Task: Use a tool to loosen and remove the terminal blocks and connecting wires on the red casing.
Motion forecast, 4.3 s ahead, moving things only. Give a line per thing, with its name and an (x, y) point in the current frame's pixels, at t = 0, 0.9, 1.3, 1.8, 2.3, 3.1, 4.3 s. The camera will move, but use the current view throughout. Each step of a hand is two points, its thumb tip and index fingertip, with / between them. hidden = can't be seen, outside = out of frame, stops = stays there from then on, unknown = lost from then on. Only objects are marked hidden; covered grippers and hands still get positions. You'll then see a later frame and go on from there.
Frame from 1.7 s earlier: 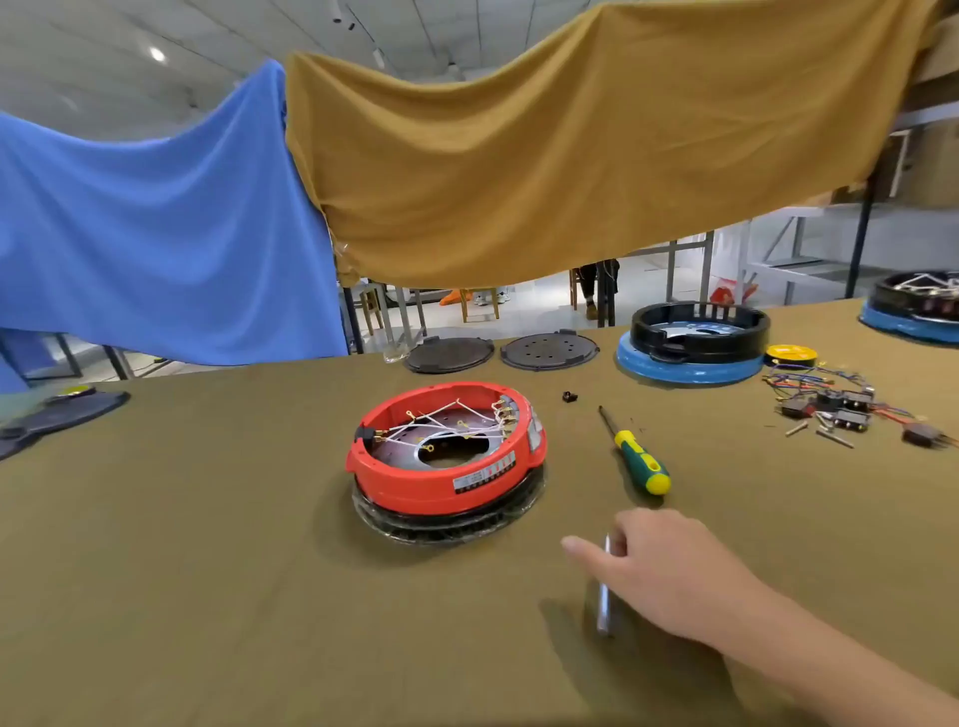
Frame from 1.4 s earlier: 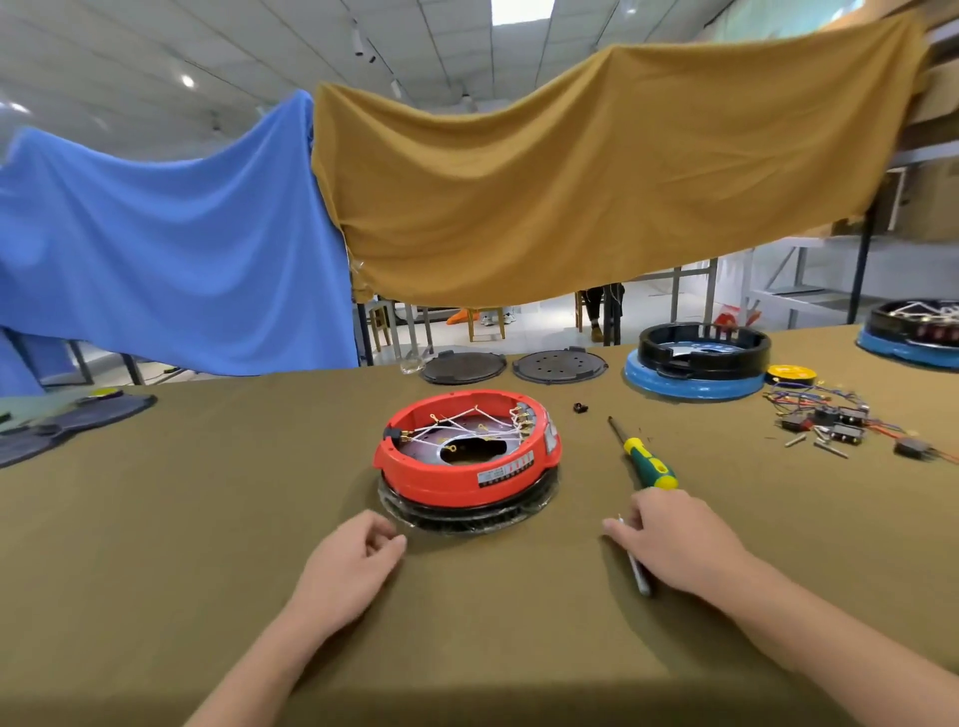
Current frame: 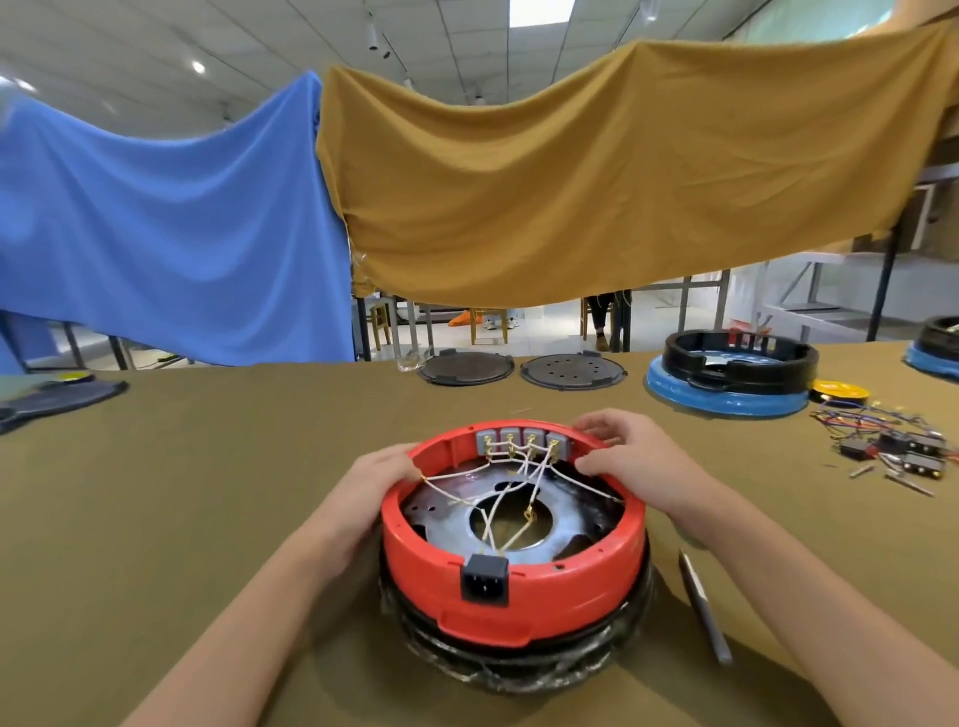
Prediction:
round red casing with wiring: (514, 547) (516, 492) (512, 523) (514, 545) (517, 543) (519, 564) (486, 541)
left hand: (419, 481)/(452, 460) (406, 426)/(429, 402) (401, 448)/(429, 433) (412, 459)/(429, 448) (408, 468)/(425, 444) (413, 494)/(423, 483) (396, 478)/(419, 439)
right hand: (570, 460)/(562, 427) (592, 429)/(571, 395) (574, 405)/(566, 409) (550, 460)/(538, 430) (562, 458)/(545, 445) (564, 473)/(538, 436) (667, 562)/(701, 589)

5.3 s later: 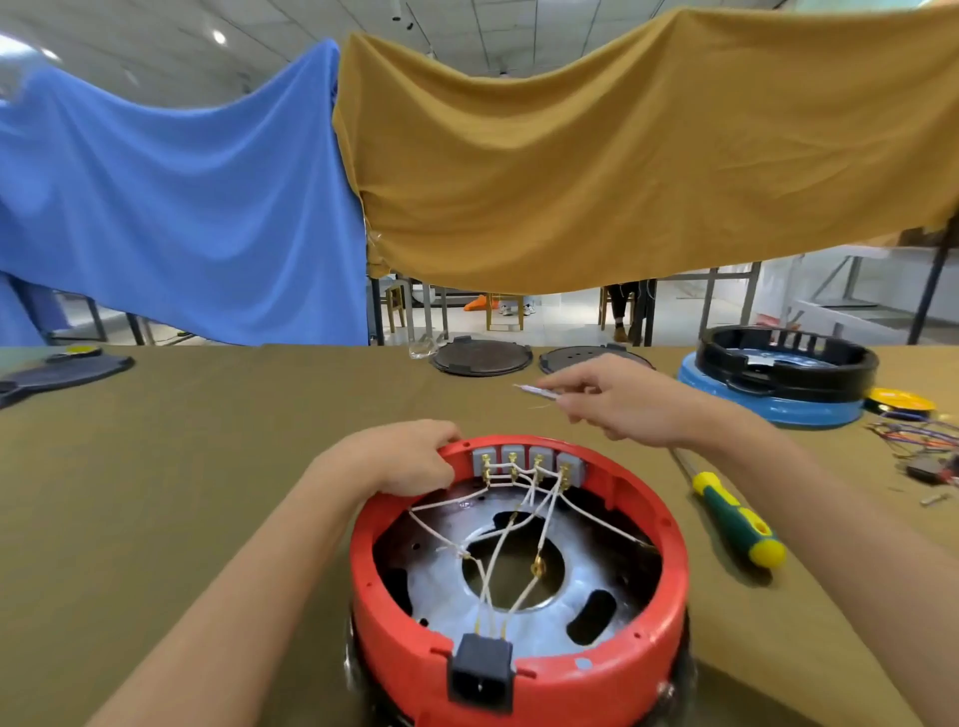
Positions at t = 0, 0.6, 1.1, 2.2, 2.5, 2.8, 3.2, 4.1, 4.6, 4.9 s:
slim silver metal tool: (551, 396) (517, 398) (509, 406) (501, 404) (506, 402) (509, 401) (504, 404) stops
left hand: (443, 474)/(468, 459) (483, 466)/(499, 449) stops
right hand: (549, 393)/(530, 394) (504, 377)/(507, 401) (494, 392)/(501, 409) (482, 392)/(493, 407) (488, 379)/(496, 404) (493, 382)/(498, 402) (487, 380)/(495, 404) (485, 377)/(491, 410) (484, 383)/(491, 403) (487, 382)/(492, 400)

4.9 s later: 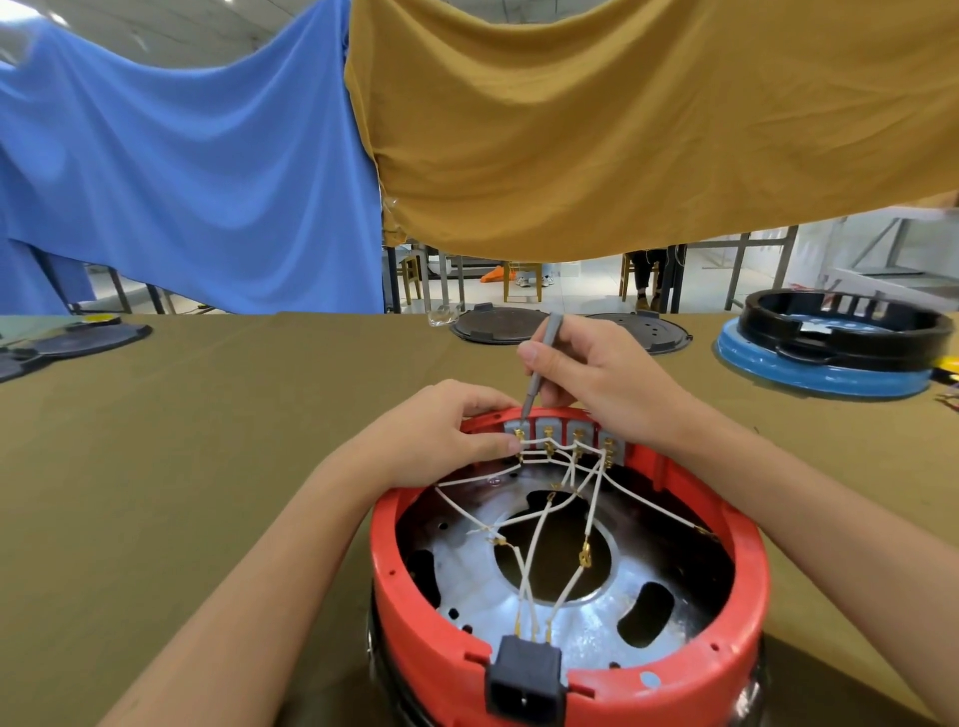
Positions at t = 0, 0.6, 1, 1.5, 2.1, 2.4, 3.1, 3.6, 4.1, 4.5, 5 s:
slim silver metal tool: (539, 367) (537, 370) (537, 371) (534, 375) (536, 372) (536, 373) (525, 374) (529, 371) (529, 372) (531, 368) (561, 361)
left hand: (522, 440)/(536, 419) (522, 440)/(533, 421) (524, 441)/(534, 421) (525, 441)/(536, 423) (521, 440)/(536, 418) (523, 441)/(538, 422) (527, 443)/(535, 424) (527, 444)/(535, 418) (525, 451)/(539, 442) (529, 462)/(534, 460) (539, 456)/(538, 449)
right hand: (521, 344)/(525, 365) (517, 340)/(526, 374) (521, 342)/(528, 372) (515, 341)/(519, 378) (522, 342)/(526, 371) (520, 341)/(524, 373) (508, 340)/(514, 375) (507, 339)/(518, 374) (511, 339)/(519, 375) (509, 339)/(520, 374) (546, 334)/(547, 364)

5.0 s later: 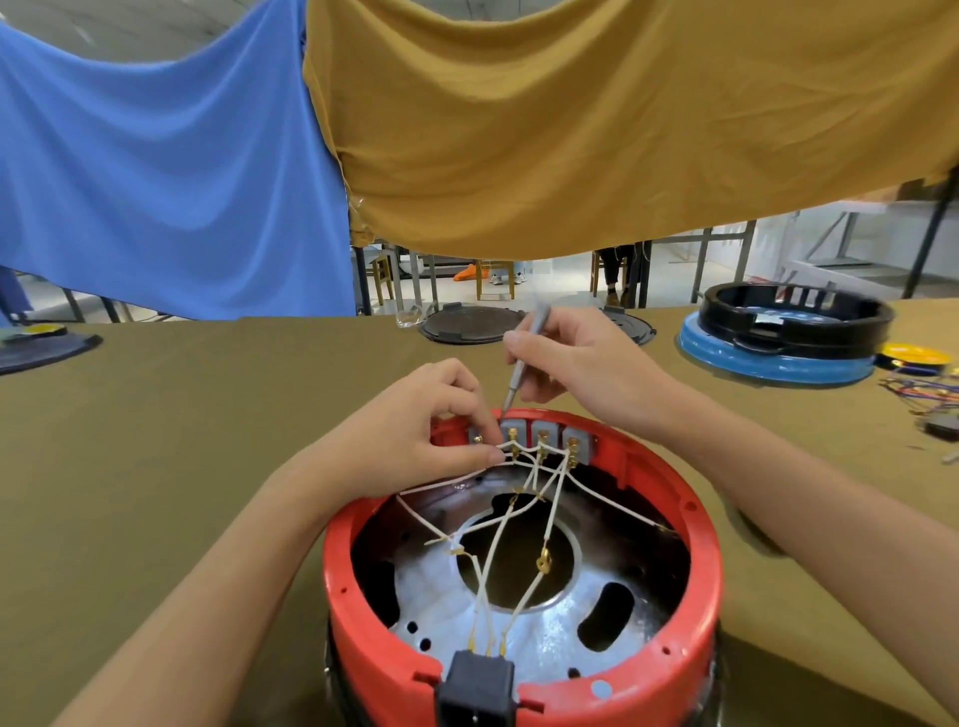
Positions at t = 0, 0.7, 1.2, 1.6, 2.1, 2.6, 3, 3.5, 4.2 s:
slim silver metal tool: (523, 360) (534, 376) (530, 366) (533, 369) (528, 370) (527, 373) (533, 363) (531, 363) (530, 373)
right hand: (507, 334)/(510, 363) (514, 358)/(520, 380) (509, 342)/(518, 374) (510, 342)/(517, 370) (505, 344)/(512, 370) (506, 340)/(517, 377) (512, 332)/(520, 367) (509, 335)/(518, 365) (508, 343)/(521, 375)

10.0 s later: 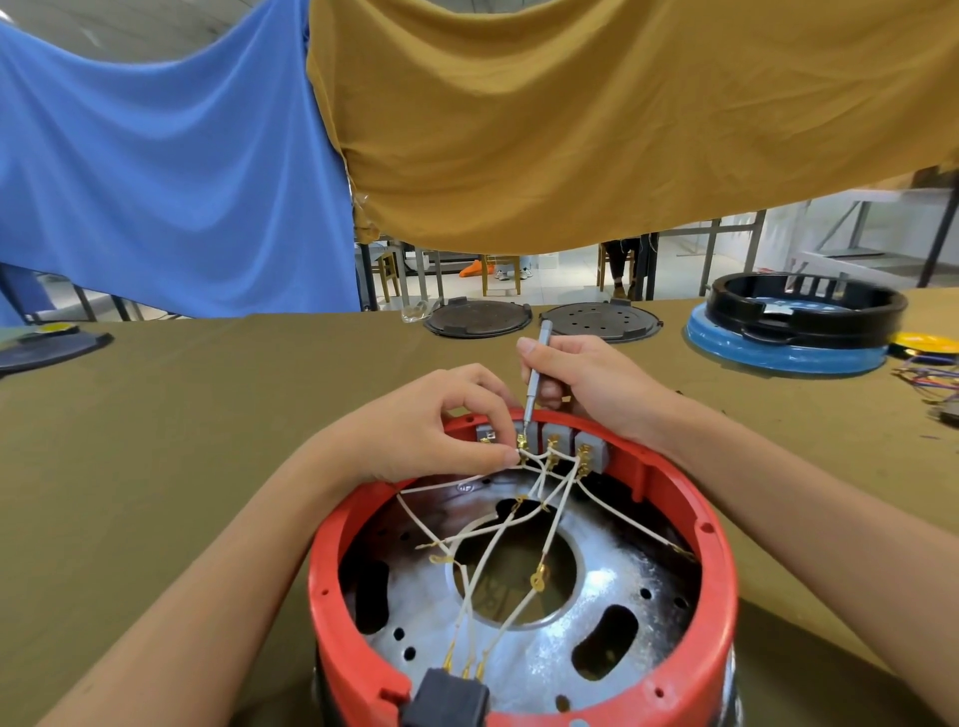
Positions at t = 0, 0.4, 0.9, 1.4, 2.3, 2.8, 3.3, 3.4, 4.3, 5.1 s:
slim silver metal tool: (535, 376) (535, 375) (537, 375) (536, 372) (533, 365) (535, 366) (536, 365) (534, 369) (553, 353) (529, 369)
left hand: (523, 457)/(520, 460) (525, 457)/(520, 461) (522, 459)/(520, 461) (521, 459)/(516, 459) (520, 460)/(519, 461) (520, 461)/(519, 462) (520, 460)/(519, 461) (524, 464)/(519, 464) (521, 463)/(537, 453) (505, 462)/(487, 459)
right hand: (516, 335)/(520, 381) (515, 336)/(521, 379) (517, 334)/(524, 379) (515, 334)/(522, 378) (512, 330)/(520, 373) (514, 331)/(520, 373) (516, 330)/(522, 373) (511, 334)/(517, 378) (537, 319)/(536, 361) (514, 350)/(517, 374)

